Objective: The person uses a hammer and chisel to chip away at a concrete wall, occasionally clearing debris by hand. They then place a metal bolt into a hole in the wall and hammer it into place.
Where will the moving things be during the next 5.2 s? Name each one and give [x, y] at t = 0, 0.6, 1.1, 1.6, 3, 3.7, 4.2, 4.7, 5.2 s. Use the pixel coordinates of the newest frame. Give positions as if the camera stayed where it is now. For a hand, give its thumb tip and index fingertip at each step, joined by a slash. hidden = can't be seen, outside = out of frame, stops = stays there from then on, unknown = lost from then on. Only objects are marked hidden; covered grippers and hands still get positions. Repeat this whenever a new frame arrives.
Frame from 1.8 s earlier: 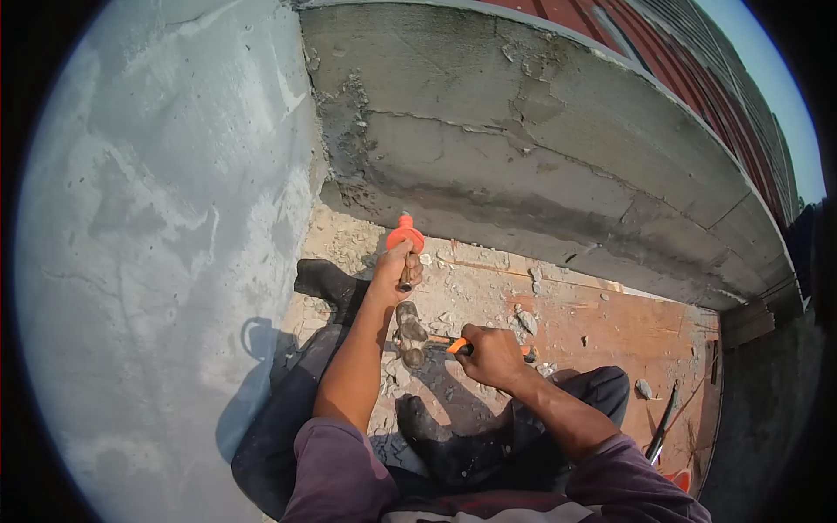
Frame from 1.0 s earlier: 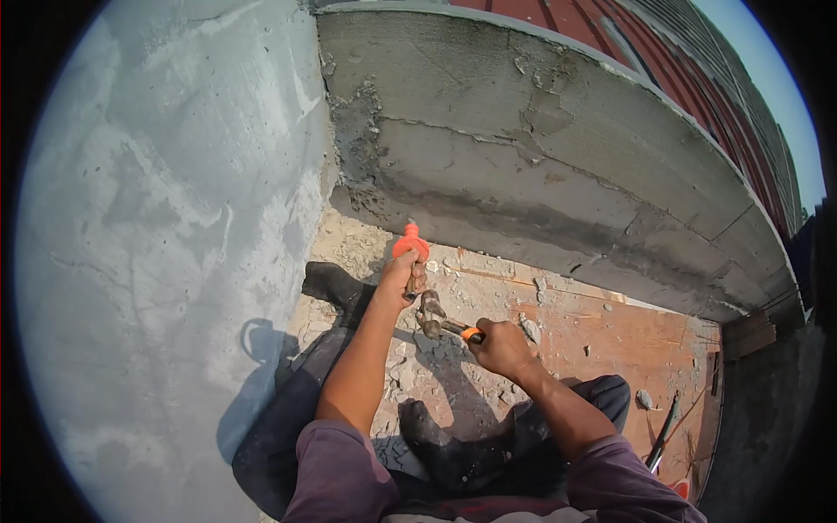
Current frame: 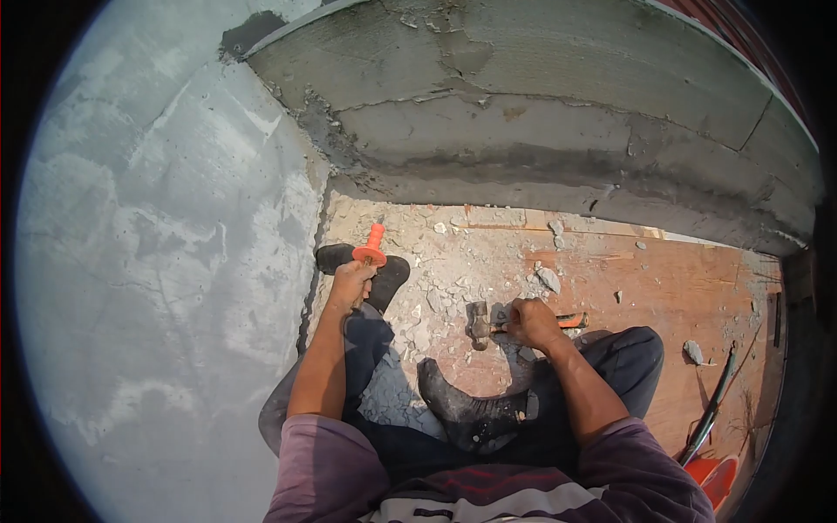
ball-peen hammer with orange and black handle: [518, 326] [516, 327] [515, 329] [517, 326] [394, 350] [514, 325] stops
right hand: [509, 328]/[517, 319] [507, 328]/[514, 319] [510, 334]/[519, 322] [511, 333]/[519, 320] [299, 448]/[318, 433] [519, 334]/[523, 318] [525, 323]/[526, 314] [514, 328]/[516, 320] [511, 334]/[518, 317]

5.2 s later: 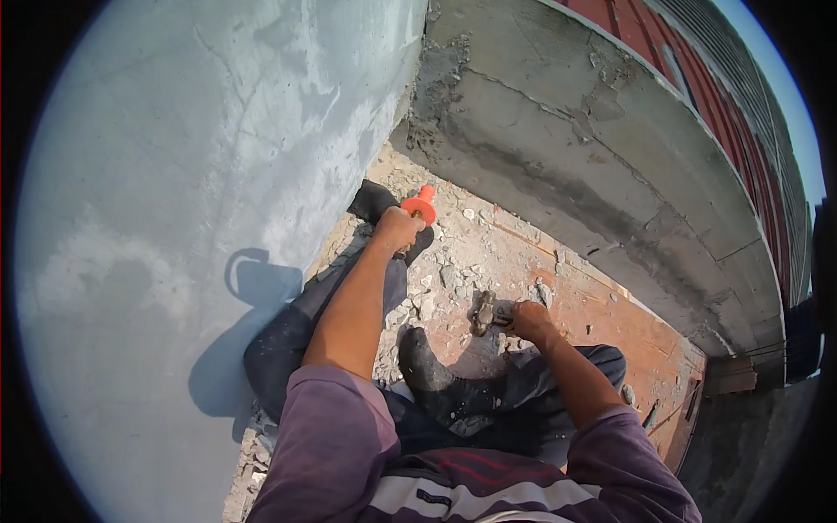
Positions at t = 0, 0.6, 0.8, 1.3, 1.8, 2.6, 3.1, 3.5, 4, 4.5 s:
steel chisel with orange hand guard: [416, 214] [416, 214] [417, 215] [419, 213] [421, 213] [420, 211] [425, 175] [432, 176] [439, 174] [439, 169]
ball-peen hammer with orange and black handle: [515, 322] [509, 323] [512, 324] [517, 322] [516, 323] [516, 320] [514, 302] [501, 305] stops
left hand: [422, 224]/[415, 231] [422, 224]/[414, 231] [423, 223]/[415, 231] [426, 221]/[418, 229] [427, 221]/[420, 229] [425, 217]/[419, 228] [428, 172]/[431, 184] [434, 172]/[440, 184] [441, 174]/[446, 184] [440, 167]/[448, 179]
right hand: [507, 330]/[517, 318] [511, 329]/[520, 319] [513, 329]/[519, 320] [514, 332]/[520, 322] [511, 333]/[519, 319] [507, 330]/[520, 322] [497, 311]/[508, 312] [486, 315]/[493, 322] [487, 311]/[500, 316] [489, 311]/[500, 314]

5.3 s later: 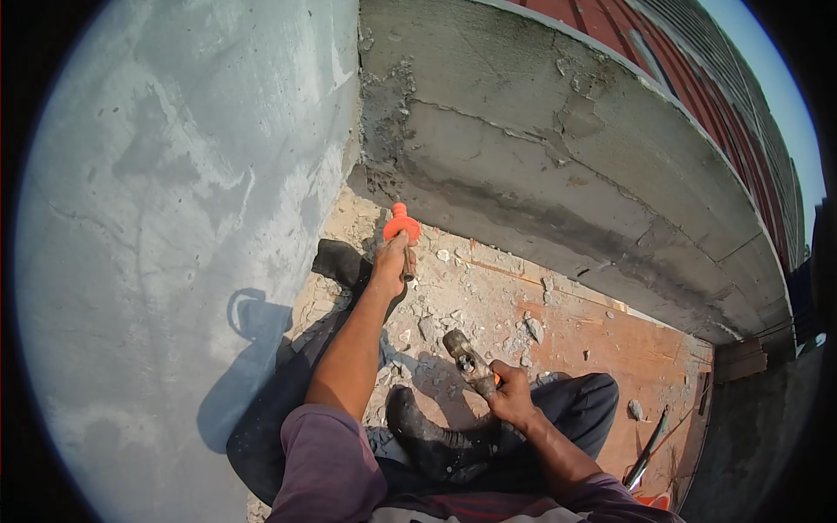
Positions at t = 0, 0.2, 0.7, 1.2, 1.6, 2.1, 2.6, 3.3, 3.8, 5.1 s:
steel chisel with orange hand guard: [404, 237] [396, 231] [387, 228] [390, 225] [391, 225] [393, 226] [395, 222] [399, 218] [408, 229] [396, 227]
ball-peen hammer with orange and black handle: [488, 375] [480, 369] [437, 301] [444, 315] [443, 306] [451, 343] [474, 387] [449, 336] [492, 354] [475, 395]
left hand: [403, 232]/[414, 243] [395, 225]/[407, 236] [387, 219]/[400, 228] [389, 218]/[402, 228] [388, 220]/[400, 230] [392, 215]/[404, 226] [394, 214]/[407, 224] [395, 212]/[409, 221] [411, 222]/[419, 231] [396, 219]/[408, 231]
right hand: [475, 384]/[489, 380] [468, 377]/[481, 373] [438, 308]/[447, 306] [442, 324]/[452, 316] [442, 317]/[454, 311] [442, 334]/[450, 326] [444, 335]/[451, 329] [445, 338]/[457, 333] [467, 344]/[483, 345] [448, 365]/[470, 365]

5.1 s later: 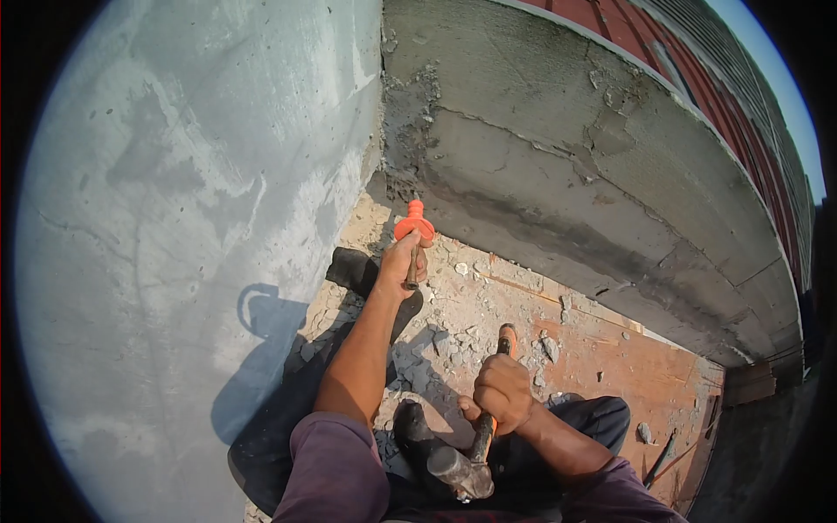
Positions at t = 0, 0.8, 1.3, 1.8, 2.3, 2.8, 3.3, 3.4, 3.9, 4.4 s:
steel chisel with orange hand guard: [415, 239] [412, 239] [417, 238] [415, 239] [416, 237] [415, 234] [416, 232] [414, 235] [412, 231] [398, 231]
ball-peen hammer with orange and black handle: [488, 421] [471, 404] [484, 366] [479, 312] [474, 328] [470, 342] [473, 362] [488, 399] [472, 339] [474, 298]
left hand: [415, 231]/[428, 244] [416, 232]/[424, 246] [420, 232]/[428, 245] [420, 230]/[428, 243] [420, 226]/[428, 239] [418, 228]/[428, 241] [418, 224]/[428, 236] [416, 225]/[427, 237] [414, 219]/[425, 232] [403, 221]/[411, 228]
right hand: [462, 389]/[485, 390] [458, 364]/[468, 358] [468, 346]/[476, 340] [471, 330]/[482, 323] [476, 336]/[486, 332] [467, 350]/[478, 346] [466, 349]/[477, 349] [465, 347]/[476, 351] [462, 335]/[472, 330] [471, 314]/[483, 315]

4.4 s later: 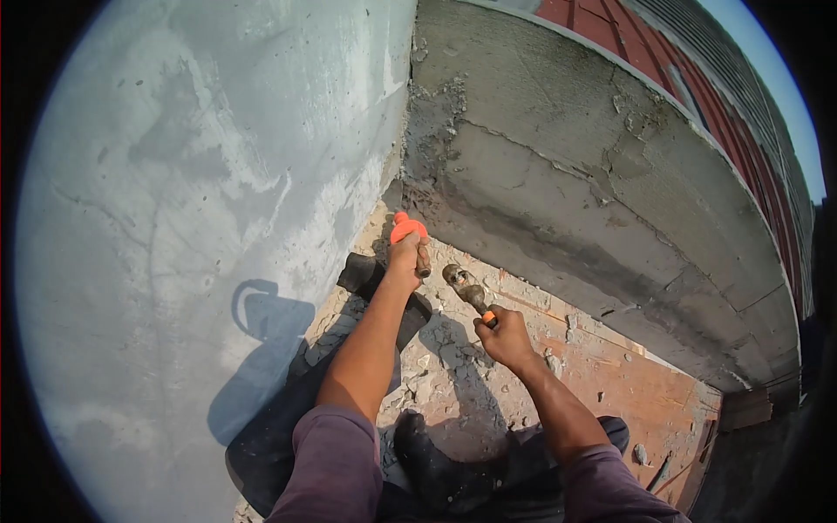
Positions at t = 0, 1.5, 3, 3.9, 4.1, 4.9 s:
steel chisel with orange hand guard: [412, 241] [430, 246] [425, 241] stops
ball-peen hammer with orange and black handle: [485, 312] [490, 406] [480, 399] [478, 392] [485, 410] [477, 391]
left hand: [418, 232]/[425, 239] [428, 236]/[440, 250] [427, 230]/[436, 242] [426, 235]/[434, 248] [422, 232]/[430, 246] [425, 238]/[432, 254]
right hand: [481, 328]/[493, 330] [483, 409]/[490, 404] [469, 368]/[483, 369] [464, 376]/[486, 380] stops

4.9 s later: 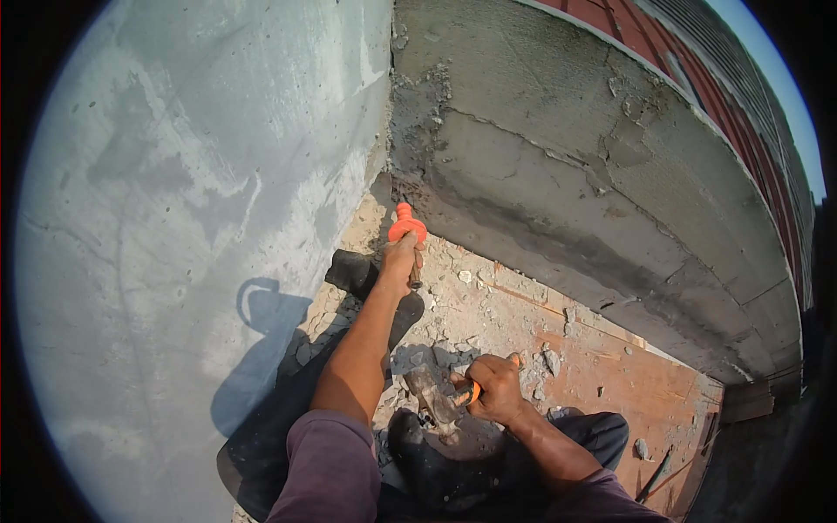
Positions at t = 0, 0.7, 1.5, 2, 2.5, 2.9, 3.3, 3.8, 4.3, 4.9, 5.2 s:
steel chisel with orange hand guard: [409, 239] [402, 237] [412, 247] [423, 240] [426, 232] [418, 232] [420, 233] [422, 219] [417, 218] [429, 219] [392, 220]
ball-peen hammer with orange and black handle: [468, 392] [456, 320] [476, 393] [485, 409] [492, 433] [498, 455] [492, 440] [473, 337] [482, 326] [530, 422] [494, 333]
left hand: [415, 232]/[422, 248] [408, 227]/[414, 242] [413, 239]/[423, 254] [420, 232]/[433, 250] [421, 223]/[438, 239] [413, 221]/[429, 233] [414, 222]/[431, 236] [420, 205]/[433, 218] [419, 203]/[430, 217] [425, 204]/[438, 217] [391, 203]/[402, 211]
right hand: [455, 380]/[478, 384] [454, 330]/[463, 326] [468, 402]/[481, 399] [480, 417]/[493, 411] [474, 422]/[499, 425] [466, 428]/[492, 432] [471, 422]/[492, 424] [477, 347]/[488, 350] [473, 336]/[488, 339] [491, 379]/[506, 384] [484, 340]/[497, 344]

